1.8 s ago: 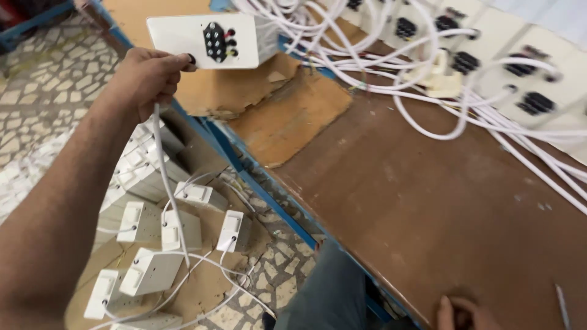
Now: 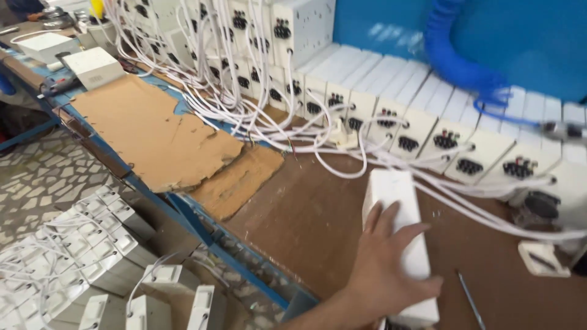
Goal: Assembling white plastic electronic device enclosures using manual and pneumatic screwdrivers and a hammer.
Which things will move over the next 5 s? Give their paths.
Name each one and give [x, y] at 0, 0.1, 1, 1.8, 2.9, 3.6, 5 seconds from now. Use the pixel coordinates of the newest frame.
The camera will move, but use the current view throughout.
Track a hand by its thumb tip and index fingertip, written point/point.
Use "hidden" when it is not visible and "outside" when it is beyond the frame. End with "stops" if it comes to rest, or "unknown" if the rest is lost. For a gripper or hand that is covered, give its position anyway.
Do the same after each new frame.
long white device enclosure with cable: [400, 240] [406, 236] [405, 218] [377, 223] [408, 212] [407, 212] [411, 221]
left hand: [433, 282]/[421, 226] [441, 279]/[435, 225] [425, 253]/[418, 206] [361, 243]/[341, 195] outside/[392, 328] [333, 310]/[335, 300] [343, 113]/[345, 111]

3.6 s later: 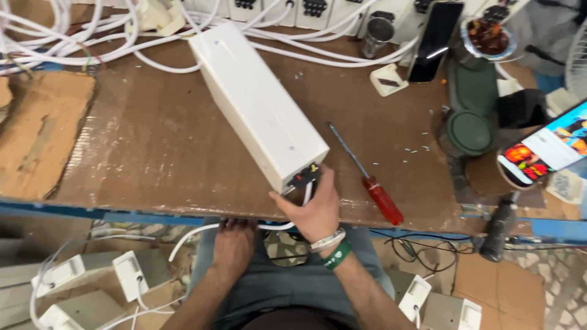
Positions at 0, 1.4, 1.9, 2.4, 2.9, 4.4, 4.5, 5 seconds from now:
small square white plastic cover: hidden [169, 25] [174, 121] [271, 219] [308, 247] [324, 248] [325, 247] [318, 239]
left hand: [252, 228]/[252, 218] [153, 9]/[154, 5] [168, 144]/[166, 132] [265, 247]/[264, 231] [296, 254]/[290, 220] [327, 251]/[335, 242] [327, 250]/[336, 241] [320, 240]/[331, 231]
right hand: [274, 194]/[314, 163] [274, 199]/[297, 176] [264, 199]/[304, 165] [306, 225]/[313, 203] [307, 259]/[315, 238] [404, 156]/[409, 152] [402, 156]/[410, 153] [346, 223]/[345, 219]

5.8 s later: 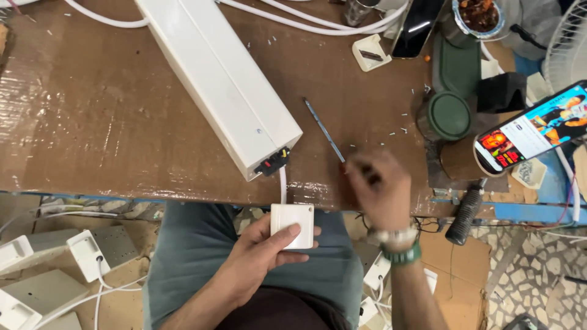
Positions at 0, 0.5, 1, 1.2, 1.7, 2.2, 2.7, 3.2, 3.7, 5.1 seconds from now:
small square white plastic cover: [293, 226] [285, 220] [290, 206] [286, 205] [289, 211] [290, 227] [285, 216] [279, 200] [280, 192] [274, 150]
red-handled screwdriver: [341, 159] [341, 159] [341, 159] [341, 159] [341, 159] [341, 159] [335, 165] [362, 255] [358, 252] [357, 219]
small silver screw: [310, 209] [301, 201] [301, 184] [297, 184] [302, 188] [299, 189] [296, 190] [293, 190] [292, 189] [303, 143]
left hand: [293, 228]/[305, 218] [279, 218]/[296, 211] [281, 210]/[301, 198] [277, 209]/[297, 196] [281, 216]/[297, 202] [268, 209]/[304, 223] [270, 209]/[293, 213] [271, 196]/[280, 194] [273, 194]/[274, 190] [259, 163]/[272, 161]
right hand: [351, 169]/[352, 161] [353, 149]/[360, 144] [300, 237]/[301, 228] [291, 238]/[292, 225] [311, 220]/[315, 200] [306, 232]/[309, 206] [341, 181]/[347, 166] [379, 280]/[381, 258] [369, 274]/[382, 254] [381, 244]/[379, 234]

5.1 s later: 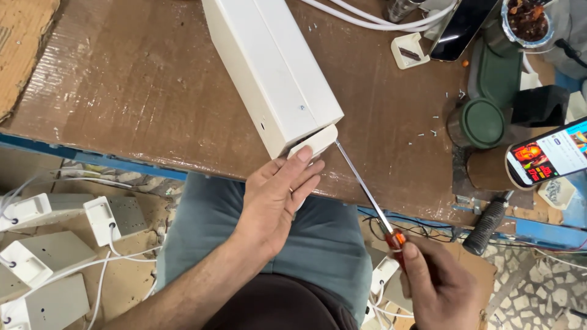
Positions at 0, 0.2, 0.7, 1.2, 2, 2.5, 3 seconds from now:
red-handled screwdriver: [386, 223] [386, 227] [384, 222] [382, 222] [381, 227] [351, 247] [333, 243]
right hand: [406, 251]/[403, 241] [393, 257]/[402, 242] [402, 249]/[392, 244] [406, 246]/[393, 245] [388, 254]/[401, 242] [360, 273]/[372, 261] [342, 267]/[351, 257]

